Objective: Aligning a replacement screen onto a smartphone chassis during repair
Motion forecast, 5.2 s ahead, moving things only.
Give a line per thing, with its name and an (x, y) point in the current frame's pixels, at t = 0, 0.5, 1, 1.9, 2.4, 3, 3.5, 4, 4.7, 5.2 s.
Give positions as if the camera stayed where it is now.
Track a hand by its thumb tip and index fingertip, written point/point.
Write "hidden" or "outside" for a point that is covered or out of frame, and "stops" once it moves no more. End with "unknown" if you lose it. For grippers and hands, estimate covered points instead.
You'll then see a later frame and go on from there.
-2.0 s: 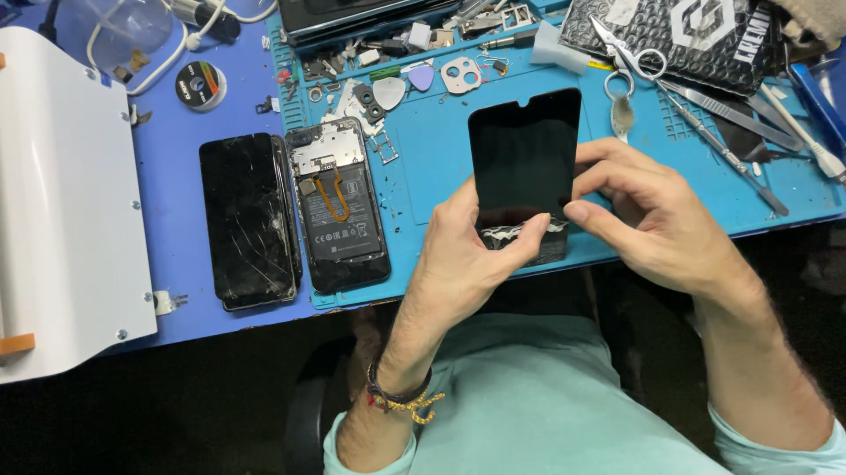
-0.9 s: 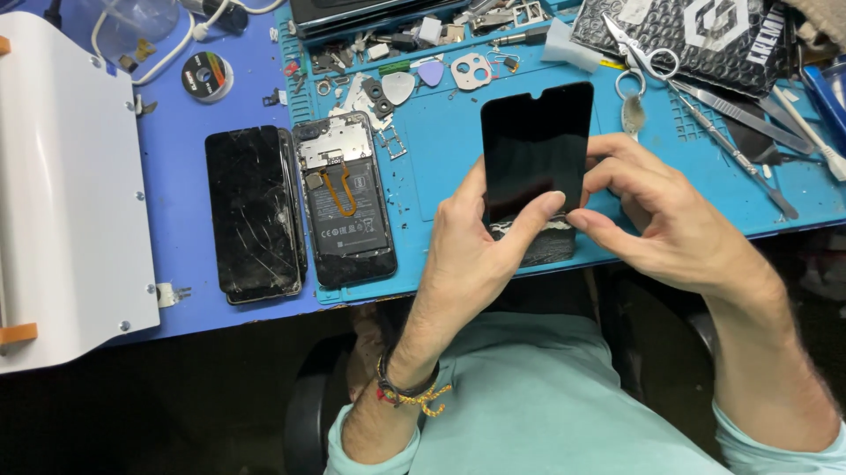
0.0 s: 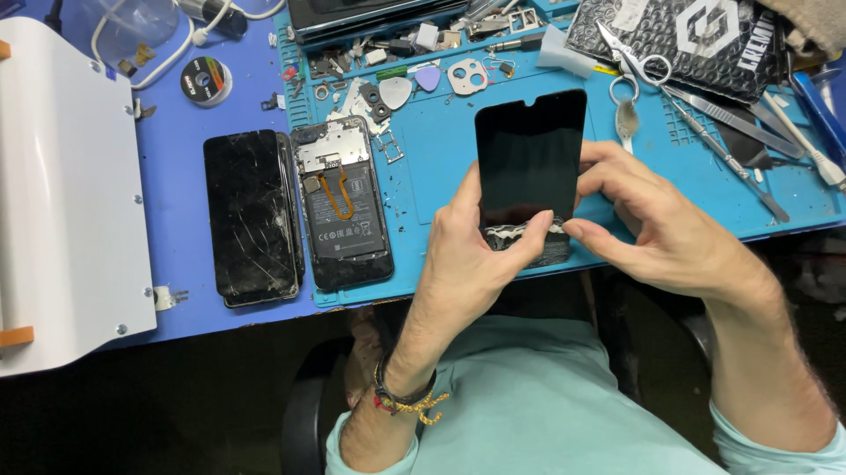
left hand: (546, 217)/(525, 180) (544, 212)/(519, 196) (535, 223)/(527, 192) (537, 219)/(516, 204) (537, 223)/(534, 197) (532, 219)/(526, 197) stops
right hand: (571, 227)/(565, 211) (562, 218)/(574, 211) (575, 207)/(581, 210) (554, 221)/(532, 193) (571, 227)/(523, 185) (551, 231)/(525, 190) (552, 223)/(529, 198) (549, 216)/(526, 190) (552, 211)/(529, 186) (549, 230)/(526, 184)

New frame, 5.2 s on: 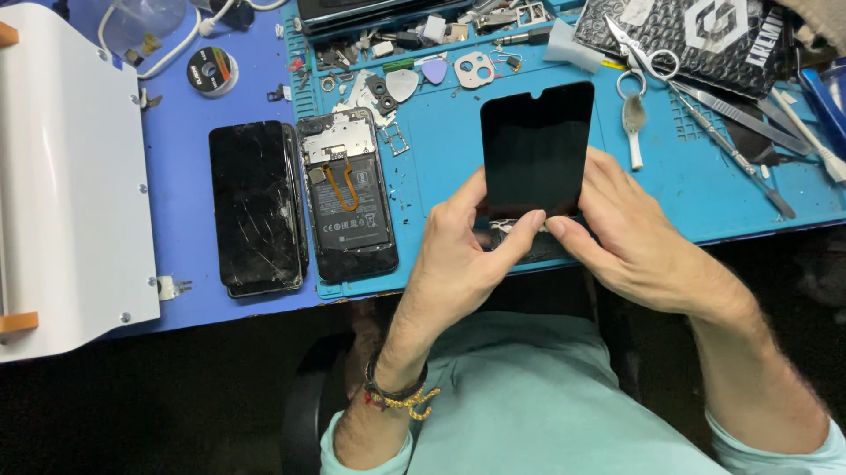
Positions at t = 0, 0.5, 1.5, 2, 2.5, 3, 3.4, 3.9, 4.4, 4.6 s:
left hand: (537, 216)/(531, 187) (528, 203)/(512, 214) (533, 219)/(534, 195) (530, 213)/(517, 208) (525, 225)/(525, 196) (524, 228)/(532, 182) (519, 216)/(513, 200) (515, 225)/(513, 198) stops
right hand: (555, 223)/(532, 177) (553, 217)/(533, 179) (551, 229)/(529, 176) (549, 226)/(529, 187) (546, 217)/(526, 181) (560, 215)/(523, 175) (546, 228)/(537, 195) (543, 217)/(536, 195) (553, 210)/(531, 189) (541, 217)/(532, 184)

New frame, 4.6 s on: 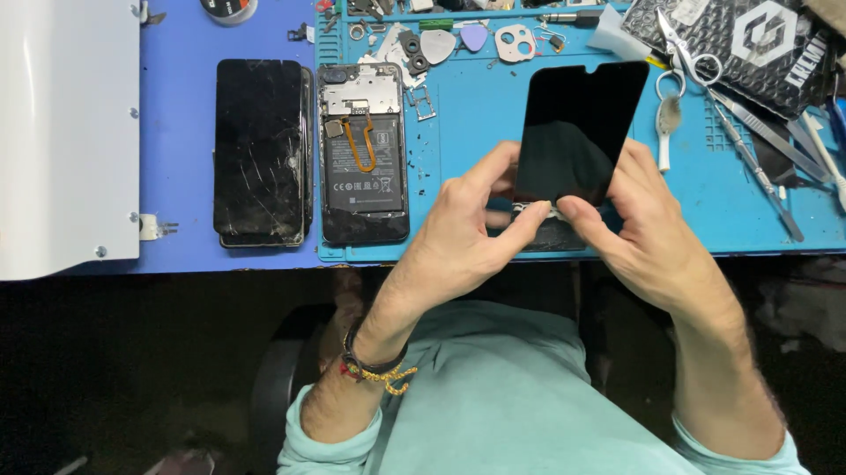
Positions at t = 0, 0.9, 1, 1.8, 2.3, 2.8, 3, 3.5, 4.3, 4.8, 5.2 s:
black notched phone screen panel: (572, 153) (579, 155) (578, 156) (576, 155) (579, 158) (558, 141) (560, 140) (578, 141) stops
left hand: (547, 207)/(545, 179) (542, 197)/(550, 172) (540, 197)/(548, 179) (543, 204)/(548, 178) (546, 194)/(549, 169) (533, 164)/(508, 87) (535, 166)/(522, 95) (547, 191)/(543, 148) (546, 196)/(526, 211) (542, 208)/(533, 211) (528, 204)/(533, 188)
right hand: (569, 203)/(562, 169) (561, 214)/(559, 184) (562, 215)/(561, 182) (569, 207)/(567, 188) (564, 216)/(565, 191) (579, 179)/(587, 193) (575, 183)/(583, 197) (574, 203)/(580, 183) (568, 209)/(572, 198) (567, 197)/(563, 167) (570, 208)/(568, 195)

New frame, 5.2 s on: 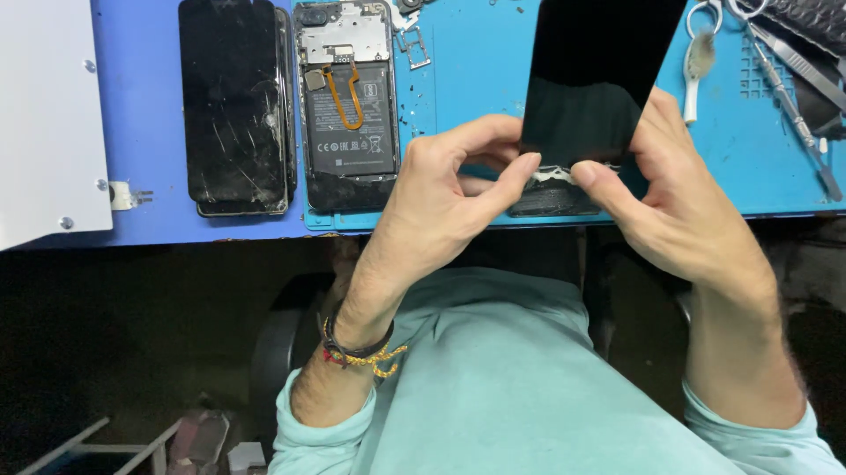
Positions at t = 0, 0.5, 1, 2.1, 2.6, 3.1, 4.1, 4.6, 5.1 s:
left hand: (534, 163)/(540, 144) (522, 147)/(531, 146) (529, 169)/(541, 149) (523, 169)/(548, 144) (531, 165)/(534, 148) (529, 144)/(537, 151) (536, 172)/(537, 150) (543, 158)/(537, 148) (528, 138)/(541, 140)
right hand: (581, 167)/(579, 152) (563, 169)/(576, 155) (551, 158)/(577, 139) (554, 167)/(577, 120) (549, 178)/(574, 103) (557, 171)/(575, 112) (568, 159)/(581, 118) (565, 174)/(581, 110) (562, 173)/(585, 96)

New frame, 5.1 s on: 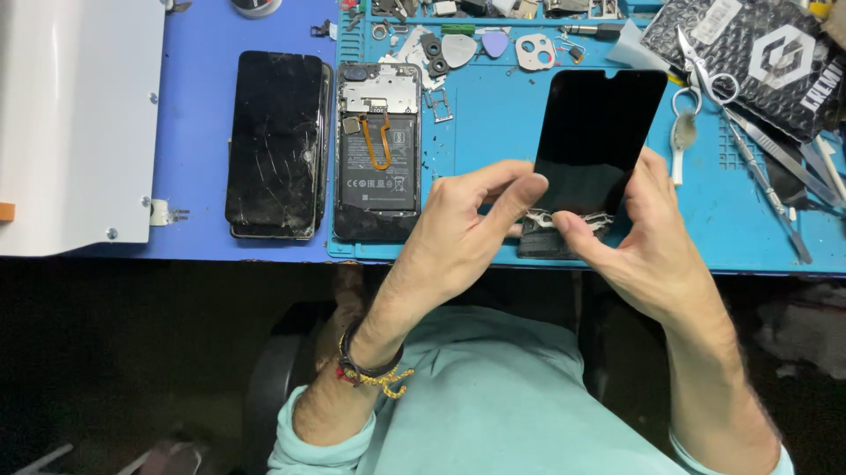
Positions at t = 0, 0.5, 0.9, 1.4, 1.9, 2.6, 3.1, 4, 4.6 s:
black notched phone screen panel: (591, 160) (582, 159) (589, 161) (582, 165) (579, 169) (580, 172) (578, 173) (576, 175) (584, 162)
left hand: (540, 186)/(548, 188) (539, 216)/(547, 196) (529, 209)/(551, 183) (528, 192)/(542, 178) (544, 216)/(562, 200) (548, 220)/(564, 191) (539, 215)/(560, 195) (541, 204)/(551, 202) (533, 199)/(543, 181)
right hand: (565, 218)/(586, 155) (557, 208)/(578, 165) (562, 219)/(575, 178) (551, 215)/(584, 162) (550, 213)/(586, 154) (552, 218)/(585, 156) (552, 208)/(580, 155) (550, 222)/(577, 163) (555, 215)/(587, 160)

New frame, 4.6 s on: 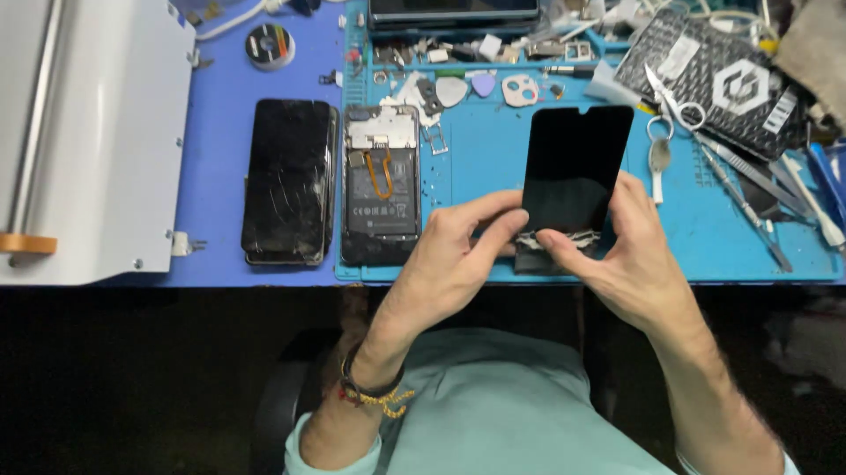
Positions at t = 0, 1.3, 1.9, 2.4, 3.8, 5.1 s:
left hand: (524, 221)/(533, 205) (527, 238)/(540, 201) (525, 237)/(540, 200) (525, 236)/(540, 204) (535, 239)/(539, 202) (536, 238)/(541, 203)
right hand: (547, 235)/(573, 184) (549, 239)/(572, 182) (547, 234)/(570, 181) (553, 235)/(567, 187) (566, 225)/(579, 186) (554, 230)/(569, 188)

